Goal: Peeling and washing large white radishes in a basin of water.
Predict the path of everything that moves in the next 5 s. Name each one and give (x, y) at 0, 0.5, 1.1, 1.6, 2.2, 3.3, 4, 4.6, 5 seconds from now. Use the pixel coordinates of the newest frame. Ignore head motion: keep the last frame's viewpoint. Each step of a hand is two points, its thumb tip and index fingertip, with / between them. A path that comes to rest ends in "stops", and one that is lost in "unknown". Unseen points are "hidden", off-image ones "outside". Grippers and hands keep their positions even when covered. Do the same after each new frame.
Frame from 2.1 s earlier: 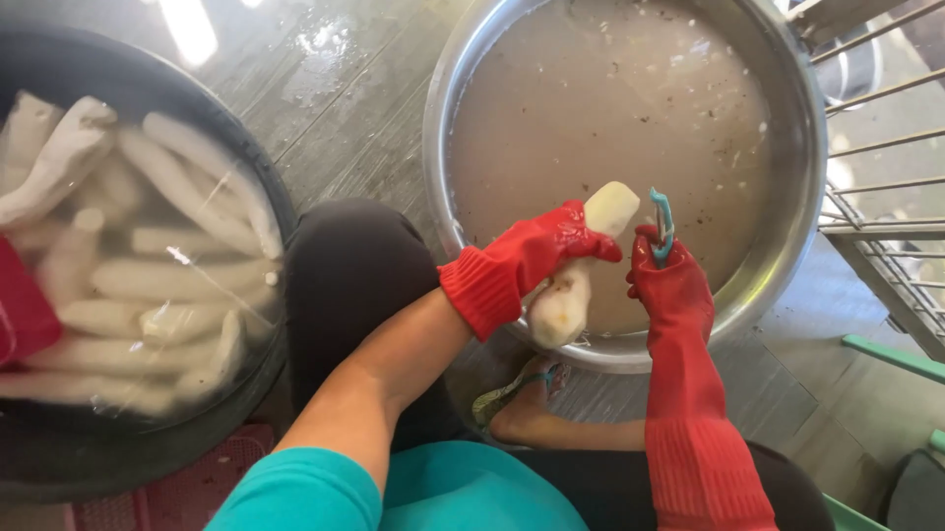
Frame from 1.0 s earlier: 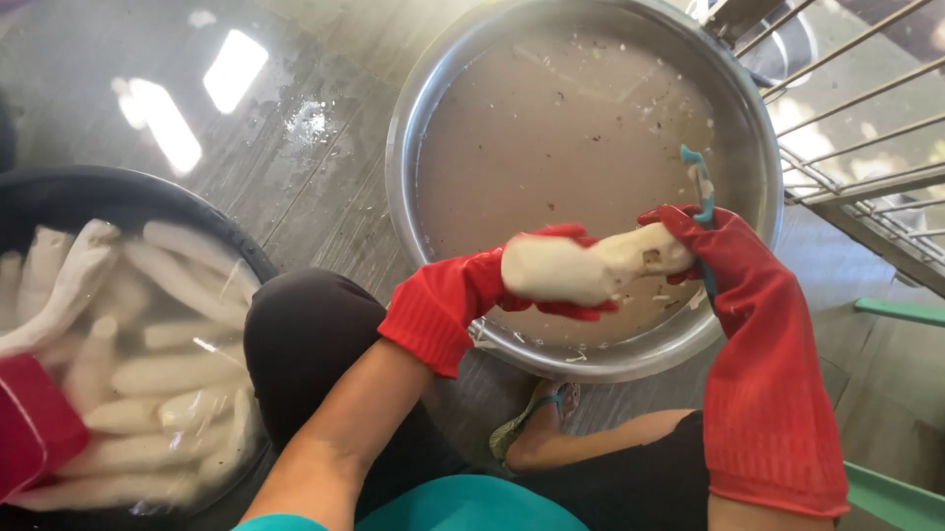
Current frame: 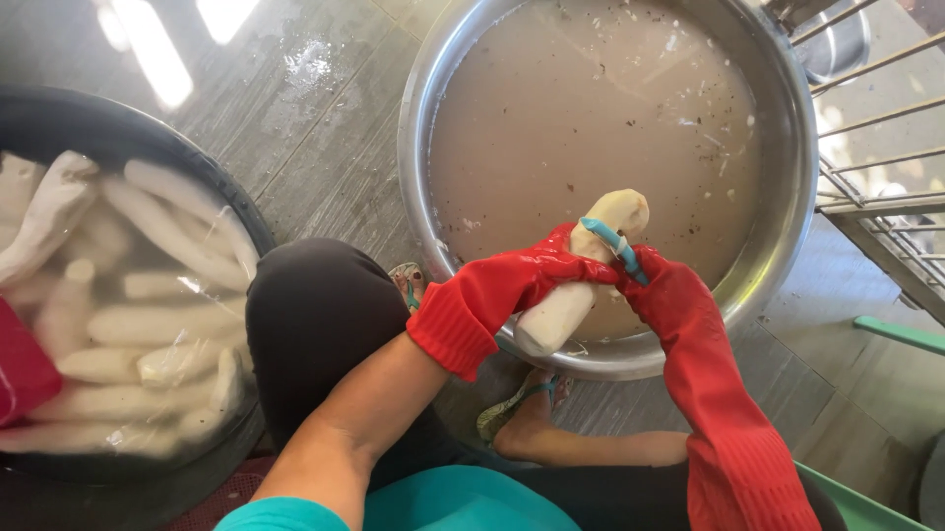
peeled white radish: (585, 270) (582, 280) (580, 281) (583, 273) (586, 270) (583, 247) (565, 248) (583, 262) (590, 273)
blue vegetable peeler: (622, 251) (659, 233) (644, 237) (639, 230) (670, 225) (635, 249) (588, 257) (612, 266) (606, 273)
left hand: (611, 271)/(600, 238) (596, 257)/(595, 240) (605, 252)/(604, 257) (618, 256)/(595, 254) (613, 286)/(577, 251) (596, 269)/(590, 227) (587, 262)/(576, 225) (597, 266)/(585, 228) (607, 264)/(592, 225)
right hand: (612, 271)/(622, 263) (650, 240)/(649, 259) (643, 253)/(642, 265) (626, 242)/(630, 262) (645, 246)/(638, 257) (608, 231)/(602, 225) (578, 269)/(580, 273) (594, 283)/(597, 295) (598, 295)/(597, 304)

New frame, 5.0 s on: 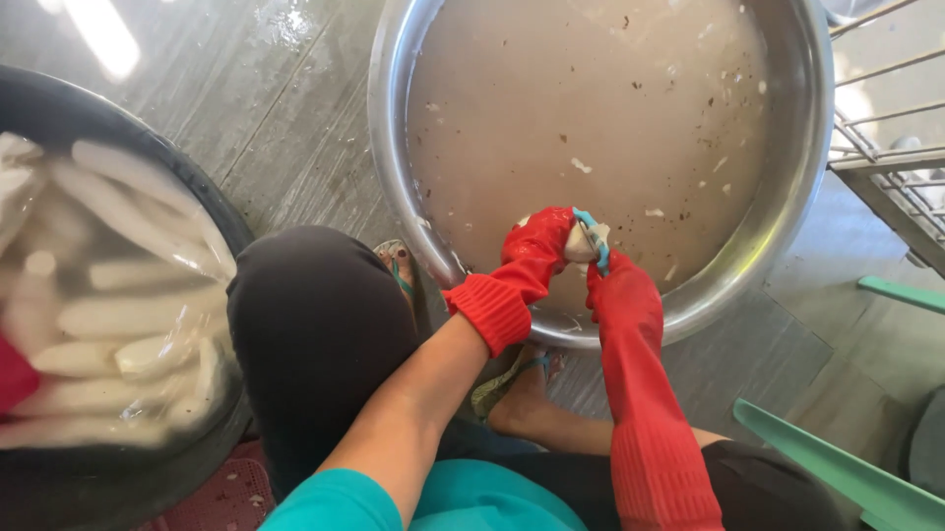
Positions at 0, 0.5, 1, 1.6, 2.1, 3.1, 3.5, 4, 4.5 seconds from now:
peeled white radish: (582, 243) (572, 234) (492, 191) (554, 206) (507, 240) (542, 259) (540, 265) (533, 266) (538, 274)
blue vegetable peeler: (598, 243) (592, 246) (582, 222) (599, 240) (565, 246) (597, 221) (589, 224) (581, 226) (594, 225)
left hand: (600, 233)/(584, 192) (583, 228)/(566, 187) (517, 207)/(476, 200) (573, 166)/(550, 170) (529, 221)/(495, 212) (577, 252)/(547, 209) (568, 262)/(542, 211) (547, 263)/(531, 217) (561, 273)/(547, 231)
right hand: (590, 267)/(590, 276) (576, 263)/(573, 264) (569, 249)/(582, 244) (570, 219)/(565, 207) (539, 245)/(554, 241) (591, 233)/(583, 230) (591, 248)/(581, 245) (574, 251)/(567, 255) (584, 248)/(582, 242)

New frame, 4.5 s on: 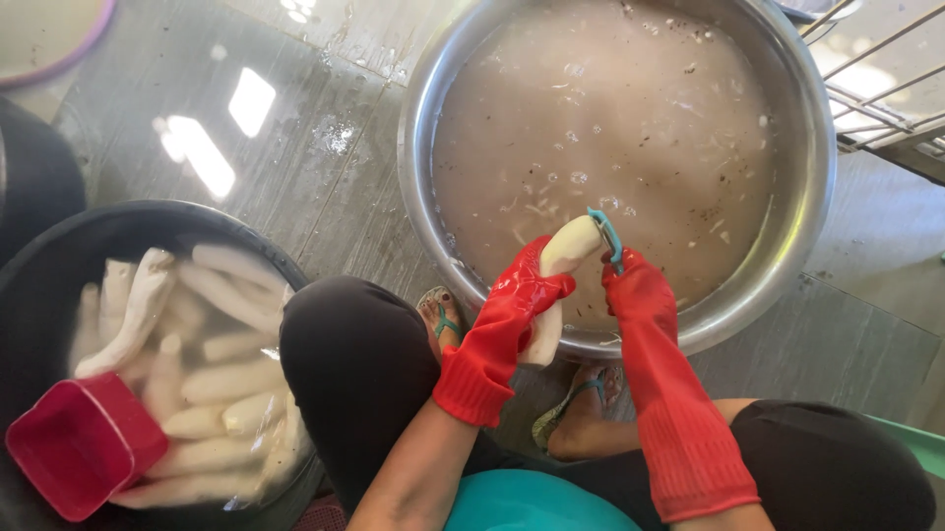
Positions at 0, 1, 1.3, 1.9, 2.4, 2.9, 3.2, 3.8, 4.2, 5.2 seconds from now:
peeled white radish: (554, 286) (563, 280) (563, 274) (564, 279) (560, 259) (555, 252) (569, 263) (581, 296) (605, 233) (590, 214)
blue vegetable peeler: (611, 242) (640, 239) (605, 249) (641, 238) (608, 250) (590, 256) (670, 228) (644, 212) (710, 188) (656, 222)
left hand: (572, 279)/(557, 249) (571, 266)/(567, 270) (574, 253)/(581, 270) (570, 254)/(588, 282) (553, 234)/(584, 259) (545, 235)/(584, 257) (559, 244)/(590, 272) (580, 261)/(612, 294) (593, 210)/(624, 212) (567, 172)/(595, 191)
right hand: (606, 264)/(604, 260) (628, 261)/(622, 260) (612, 275)/(610, 272) (630, 267)/(623, 266) (603, 265)/(599, 264) (592, 271)/(593, 267) (636, 238)/(635, 231) (618, 190)/(610, 197) (684, 213)/(693, 191) (663, 233)/(655, 240)

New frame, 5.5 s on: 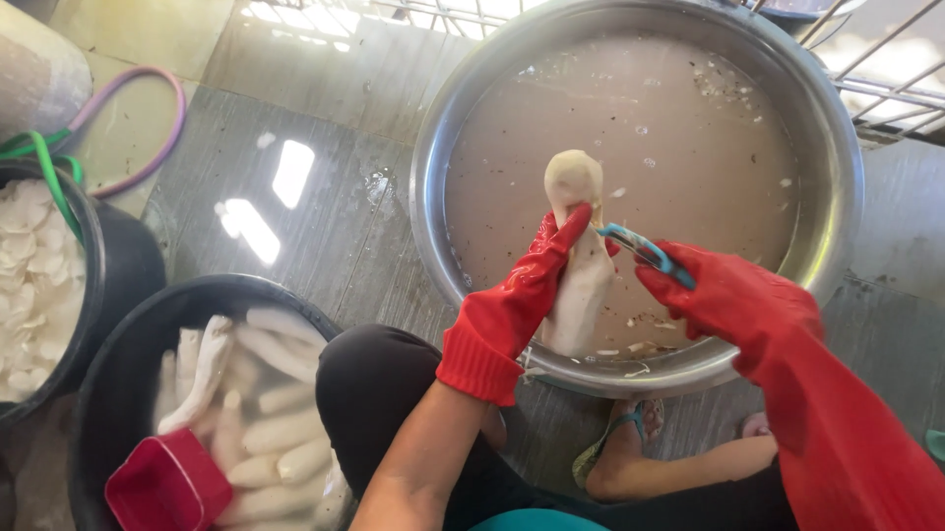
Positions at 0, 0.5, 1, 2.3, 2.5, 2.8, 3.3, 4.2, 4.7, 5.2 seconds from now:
peeled white radish: (580, 254) (573, 245) (562, 239) (569, 242) (570, 245) (572, 251) (585, 265) (589, 256) stops
blue vegetable peeler: (648, 255) (642, 269) (619, 264) (620, 263) (616, 262) (625, 249) (646, 263) (655, 257) (667, 272) (662, 260)
left hand: (581, 209)/(594, 205) (582, 207)/(579, 211) (592, 198)/(579, 202) (572, 198)/(559, 197) (569, 199)/(557, 199) (558, 205)/(549, 210) (587, 214)/(608, 232) (591, 213)/(618, 220) (596, 225)/(621, 226) (584, 214)/(619, 198)
right hand: (646, 275)/(637, 278) (648, 287)/(669, 314) (615, 293)/(640, 297) (622, 299)/(632, 289) (621, 309)/(629, 282) (624, 273)/(625, 294) (645, 282)/(655, 293) (668, 276)/(650, 291) (678, 292)/(687, 330) (664, 274)/(664, 324)

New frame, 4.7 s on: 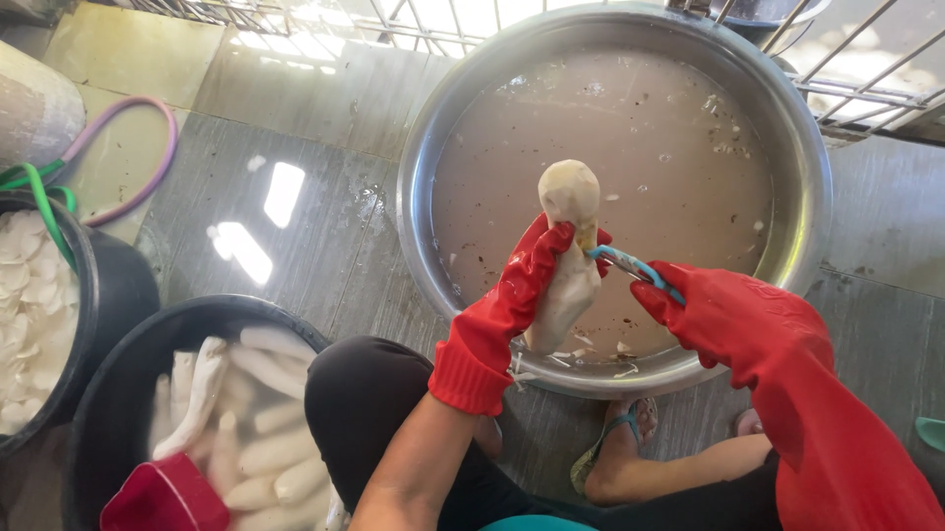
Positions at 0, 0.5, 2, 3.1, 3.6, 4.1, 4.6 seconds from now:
blue vegetable peeler: (636, 270) (628, 258) (633, 261) (604, 245) stops
left hand: (567, 228)/(593, 229) (553, 218)/(587, 202) (598, 265)/(563, 209) (599, 236)/(563, 217) (607, 241)/(564, 223) (601, 239)/(570, 218) (600, 249)/(552, 215)
right hand: (647, 288)/(659, 324) (630, 270)/(635, 319) (632, 271)/(647, 302) (596, 253)/(615, 236) (596, 267)/(604, 261) (591, 267)/(603, 305) (596, 260)/(595, 306)

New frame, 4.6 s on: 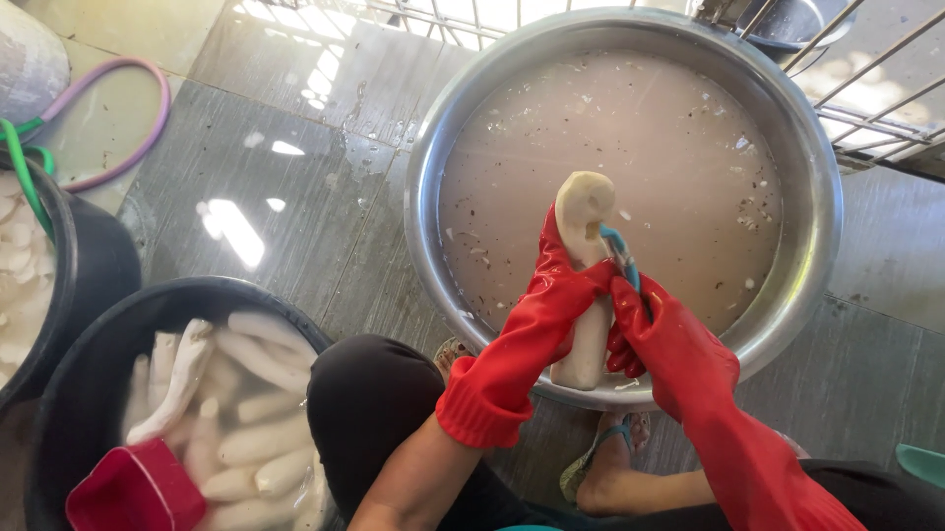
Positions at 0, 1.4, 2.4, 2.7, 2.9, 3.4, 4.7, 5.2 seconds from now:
peeled white radish: (586, 277) (587, 222) (574, 262) (573, 269) (575, 275) (575, 321) (578, 287) (584, 291)
blue vegetable peeler: (623, 261) (639, 219) (615, 251) (608, 258) (632, 292) (610, 339) (638, 252) (638, 248)
left hand: (620, 261)/(568, 220) (605, 237)/(581, 224) (601, 266)/(574, 258) (589, 282)/(569, 271) (592, 266)/(576, 256) (576, 292)/(570, 283) (590, 305)/(570, 289) (586, 332)/(566, 292)
right hand: (619, 273)/(611, 318) (621, 229)/(623, 237) (614, 263)/(608, 266) (603, 271)/(607, 268) (631, 276)/(606, 280) (583, 302)/(584, 303) (620, 263)/(627, 277) (636, 265)/(645, 270)

